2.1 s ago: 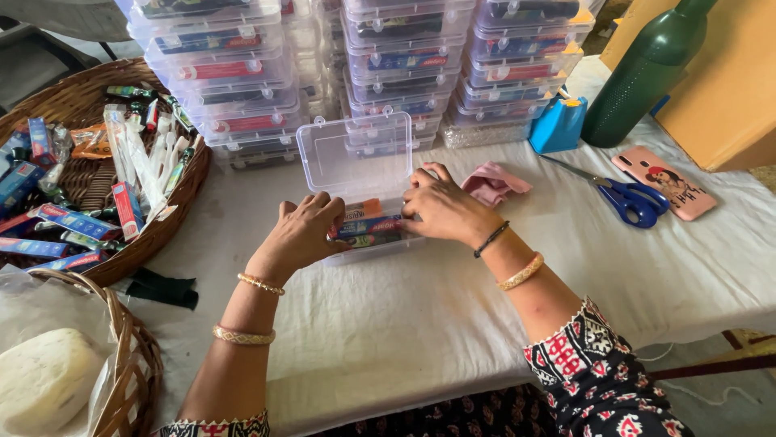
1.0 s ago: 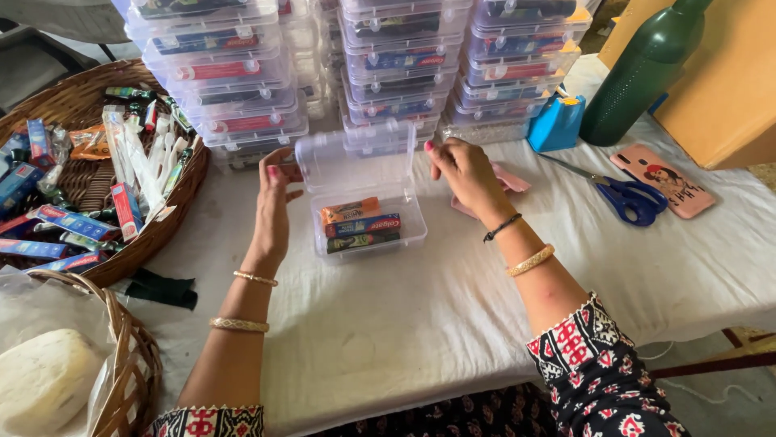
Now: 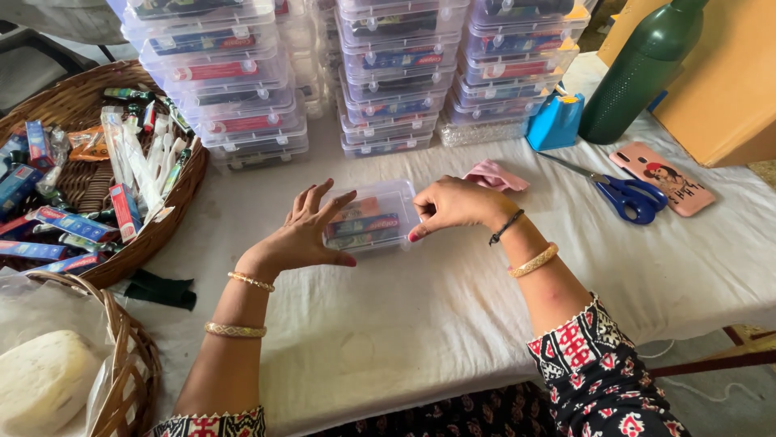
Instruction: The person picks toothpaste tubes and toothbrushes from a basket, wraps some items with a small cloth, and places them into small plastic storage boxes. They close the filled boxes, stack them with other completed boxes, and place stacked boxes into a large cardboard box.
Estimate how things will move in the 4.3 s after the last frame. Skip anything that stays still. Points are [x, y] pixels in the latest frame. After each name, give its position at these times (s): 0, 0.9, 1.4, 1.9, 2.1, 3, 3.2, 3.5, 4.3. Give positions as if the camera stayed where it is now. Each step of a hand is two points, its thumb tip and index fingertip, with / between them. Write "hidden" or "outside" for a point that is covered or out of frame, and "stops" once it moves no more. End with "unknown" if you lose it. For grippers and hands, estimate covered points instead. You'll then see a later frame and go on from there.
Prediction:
clear plastic box with toiletries: [367, 218] [368, 220] [368, 217] [360, 184] [357, 179] [330, 165] [334, 165] [338, 164] [363, 151]
left hand: [355, 268]/[355, 194] [351, 275]/[355, 193] [347, 265]/[354, 192] [345, 236]/[343, 176] [358, 230]/[370, 185] [323, 205]/[321, 166] [327, 207]/[327, 168] [332, 207]/[334, 170] [347, 199]/[349, 157]
right hand: [413, 240]/[437, 222] [406, 253]/[422, 225] [396, 238]/[423, 218] [391, 182]/[397, 150] [398, 178]/[406, 155] [396, 203]/[403, 204] [394, 204]/[402, 204] [392, 205]/[400, 203] [391, 218]/[393, 196]

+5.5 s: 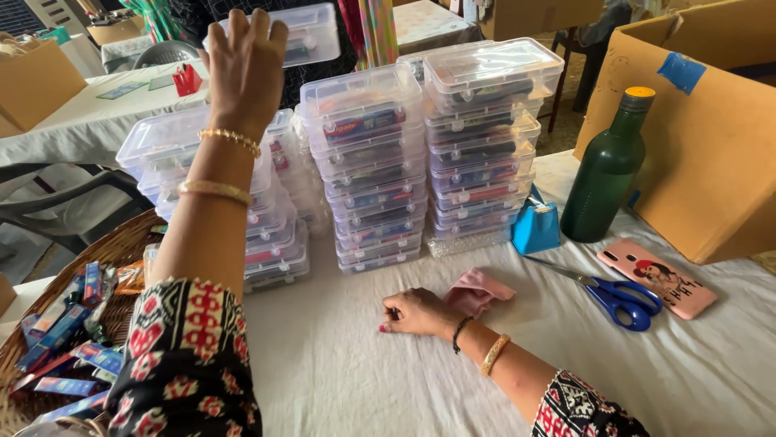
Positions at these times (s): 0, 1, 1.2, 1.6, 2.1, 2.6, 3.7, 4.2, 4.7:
clear plastic box with toiletries: [276, 39] [258, 99] [263, 100] [260, 102] stops
left hand: [269, 61]/[274, 30] [270, 108]/[250, 94] [285, 110]/[276, 86] [274, 110]/[273, 97] [270, 114]/[264, 103] [266, 101]/[255, 90] [370, 287]/[355, 258] [349, 375]/[319, 335] outside/[268, 419]

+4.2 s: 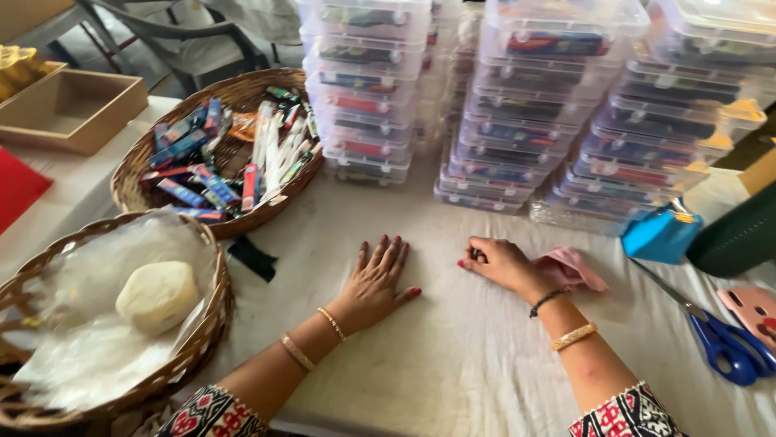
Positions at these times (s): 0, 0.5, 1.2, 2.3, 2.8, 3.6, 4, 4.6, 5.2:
pink cloth: [570, 268] [570, 268] [558, 278] [491, 273] [522, 261] [533, 273] stops
red and blue toothpaste carton: [250, 187] [250, 187] [256, 184] [484, 257] [475, 236] [464, 249] stops
left hand: [419, 290]/[402, 243] [346, 337]/[338, 291] [259, 190]/[249, 181] [477, 249]/[484, 228] [451, 230]/[440, 224] [249, 112]/[248, 106] [248, 130]/[251, 121] [253, 142]/[257, 133] [248, 146]/[244, 146]
right hand: [461, 263]/[472, 258] [465, 263]/[475, 257] [544, 264]/[555, 247] [468, 256]/[469, 217] [495, 250]/[495, 234] [508, 249]/[513, 243] [507, 251]/[512, 245] [506, 253]/[509, 253] [503, 246]/[508, 245]

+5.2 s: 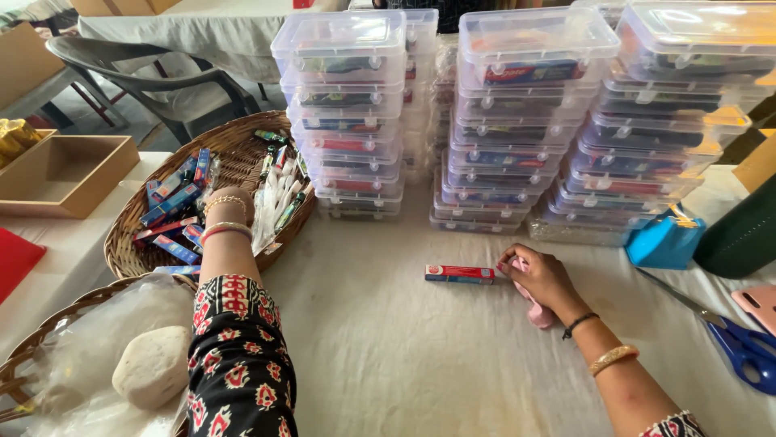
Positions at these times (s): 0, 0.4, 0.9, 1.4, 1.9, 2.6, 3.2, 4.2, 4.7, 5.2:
pink cloth: [531, 294] [528, 294] [493, 266] [489, 302] [530, 247] [532, 258] [532, 253] [532, 247] [473, 303] [516, 295]
orange sachet: hidden hidden [464, 295] [501, 323] [511, 273] [520, 274] [523, 276] [517, 277] [498, 265] [498, 265]
dark green tube: hidden hidden hidden hidden hidden hidden hidden [290, 229] [477, 287] [476, 261]
left hand: [234, 192]/[231, 192] [240, 153]/[238, 151] [470, 267]/[459, 258] [458, 238]/[449, 246] [442, 263]/[437, 238] [365, 202]/[365, 204] [232, 241]/[229, 219] [295, 207]/[296, 195] [494, 259]/[469, 255] [460, 231]/[435, 253]
right hand: [501, 265]/[506, 263] [496, 265]/[501, 262] [491, 246]/[490, 230] [473, 314]/[471, 305] [508, 243]/[519, 240] [521, 239]/[521, 241] [517, 250]/[524, 246] [515, 245]/[523, 237] [458, 280]/[467, 244] [477, 287]/[485, 274]

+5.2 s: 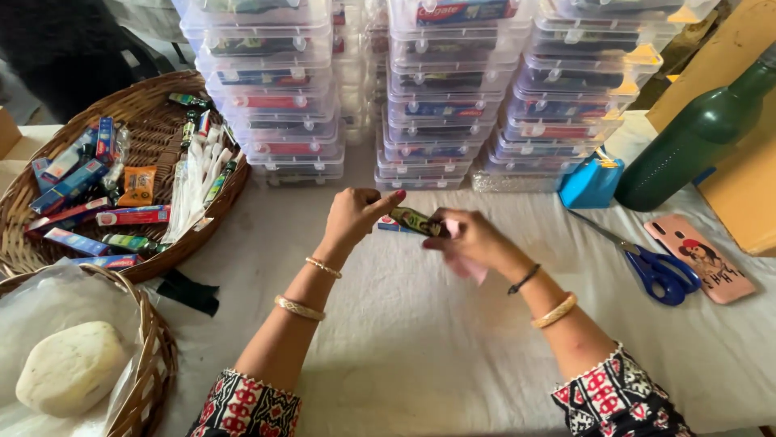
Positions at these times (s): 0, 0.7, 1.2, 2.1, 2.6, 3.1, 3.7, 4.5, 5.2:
pink cloth: [461, 252] [462, 228] [497, 221] [524, 213] stops
dark green tube: [418, 222] [386, 233] stops
small clear plastic bag: hidden hidden hidden hidden [25, 428] outside outside [393, 254] [405, 242]
left hand: [403, 194]/[380, 218] [373, 206]/[341, 224] [411, 266]/[393, 263] outside/[10, 418] outside/[8, 424] outside outside [396, 238]/[388, 222] [382, 205]/[381, 211]
right hand: [424, 248]/[431, 234] [456, 218]/[446, 198] [480, 204]/[483, 195] [297, 278]/[296, 251] [91, 418]/[31, 359] [82, 414]/[32, 346] [65, 394]/[31, 346] [419, 207]/[417, 201] [423, 208]/[419, 205]

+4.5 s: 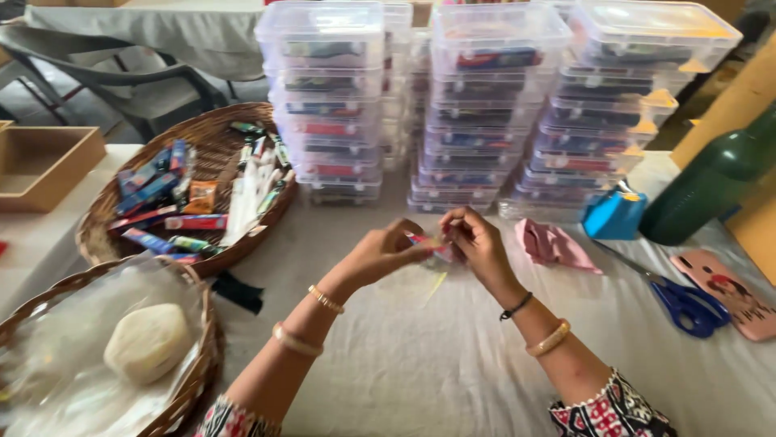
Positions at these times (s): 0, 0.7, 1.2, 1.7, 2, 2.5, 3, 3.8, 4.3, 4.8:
small clear plastic bag: [422, 267] [433, 259] [450, 271] [429, 249] [436, 249] [434, 219] [398, 216] [408, 213] [395, 230] [388, 235]
left hand: [426, 252]/[418, 238] [413, 223]/[411, 229] [418, 232]/[411, 237] [406, 247]/[410, 235] [419, 242]/[425, 240] [377, 204]/[376, 205] [369, 200]/[370, 206] [389, 220]/[384, 194] [371, 216]/[365, 189] [360, 223]/[360, 211]
right hand: [447, 225]/[445, 220] [451, 227]/[447, 225] [467, 215]/[473, 206] [456, 217]/[460, 209] [450, 225]/[454, 212] [492, 203]/[488, 211] [430, 245]/[433, 229] [450, 230]/[447, 225] [424, 258]/[422, 251] [440, 254]/[434, 236]

